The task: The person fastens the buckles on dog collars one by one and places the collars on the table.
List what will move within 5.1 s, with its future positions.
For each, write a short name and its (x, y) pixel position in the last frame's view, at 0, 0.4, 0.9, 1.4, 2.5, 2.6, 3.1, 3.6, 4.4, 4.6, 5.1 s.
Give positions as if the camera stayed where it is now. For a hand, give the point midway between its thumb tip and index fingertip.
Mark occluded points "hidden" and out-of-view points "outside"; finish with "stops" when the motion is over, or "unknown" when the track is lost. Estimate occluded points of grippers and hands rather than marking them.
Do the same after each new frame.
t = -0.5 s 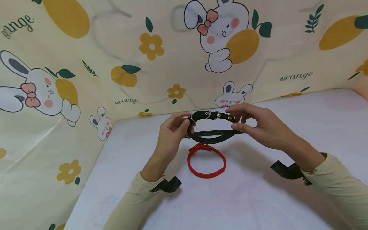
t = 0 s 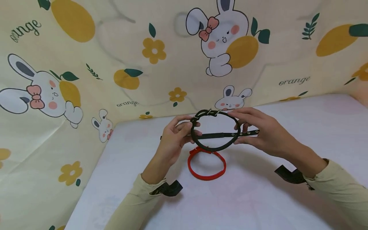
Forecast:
black dog collar with metal buckle: (216, 130) (222, 130) (238, 145) (247, 156) stops
left hand: (196, 121) (208, 129) (224, 145) (233, 154) (207, 143) (196, 139) (166, 129) (168, 140) (168, 139) (167, 139) (165, 126)
right hand: (235, 130) (239, 131) (253, 145) (262, 157) (265, 142) (265, 134) (263, 123) (270, 131) (268, 131) (269, 128) (270, 114)

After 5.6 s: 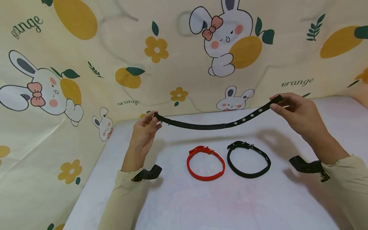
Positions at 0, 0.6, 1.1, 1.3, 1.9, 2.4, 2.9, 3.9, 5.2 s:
black dog collar with silver eyelets: (216, 127) (215, 133) (216, 135) (219, 139) (223, 139) (224, 138) (225, 138) (224, 143) (224, 134)
left hand: (161, 114) (155, 111) (167, 112) (173, 114) (190, 121) (198, 124) (207, 130) (217, 138) (207, 130)
right hand: (273, 104) (267, 103) (265, 101) (264, 101) (251, 110) (237, 121) (230, 130) (224, 141) (232, 130)

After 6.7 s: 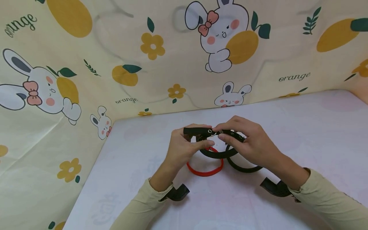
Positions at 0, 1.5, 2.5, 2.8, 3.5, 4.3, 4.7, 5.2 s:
left hand: (215, 134) (214, 132) (214, 131) (215, 131) (204, 125) (214, 131) (210, 128) (202, 123)

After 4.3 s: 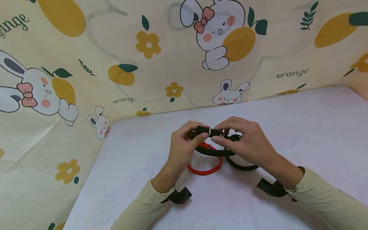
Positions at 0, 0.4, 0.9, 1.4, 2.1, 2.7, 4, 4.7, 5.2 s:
left hand: (211, 130) (207, 127) (199, 122) (210, 129) (202, 124) (208, 126) (207, 126) (198, 122) (200, 120)
right hand: (217, 136) (217, 135) (217, 134) (216, 137) (217, 135) (222, 126) stops

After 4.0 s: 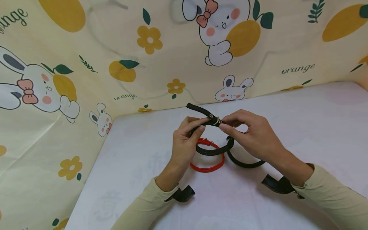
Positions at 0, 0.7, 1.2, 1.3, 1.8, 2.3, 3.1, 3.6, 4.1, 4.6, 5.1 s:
left hand: (210, 123) (201, 119) (203, 117) (204, 118) (206, 122) (204, 120) (204, 122) (212, 127) stops
right hand: (224, 126) (224, 126) (225, 124) (225, 124) (224, 124) (225, 125) (229, 119) (217, 122) (213, 123) (216, 120) (214, 123)

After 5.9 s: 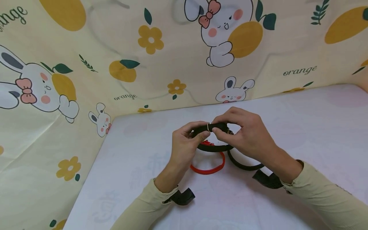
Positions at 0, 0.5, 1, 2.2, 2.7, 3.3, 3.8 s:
black dog collar with silver eyelets: (214, 137) (214, 135) (213, 133) (203, 123) (206, 118) (209, 119) (212, 121)
left hand: (212, 128) (209, 123) (201, 120) (186, 111) (192, 113) (196, 121) (203, 122)
right hand: (217, 129) (215, 126) (218, 123) (221, 123) (225, 116) (227, 116) (229, 118)

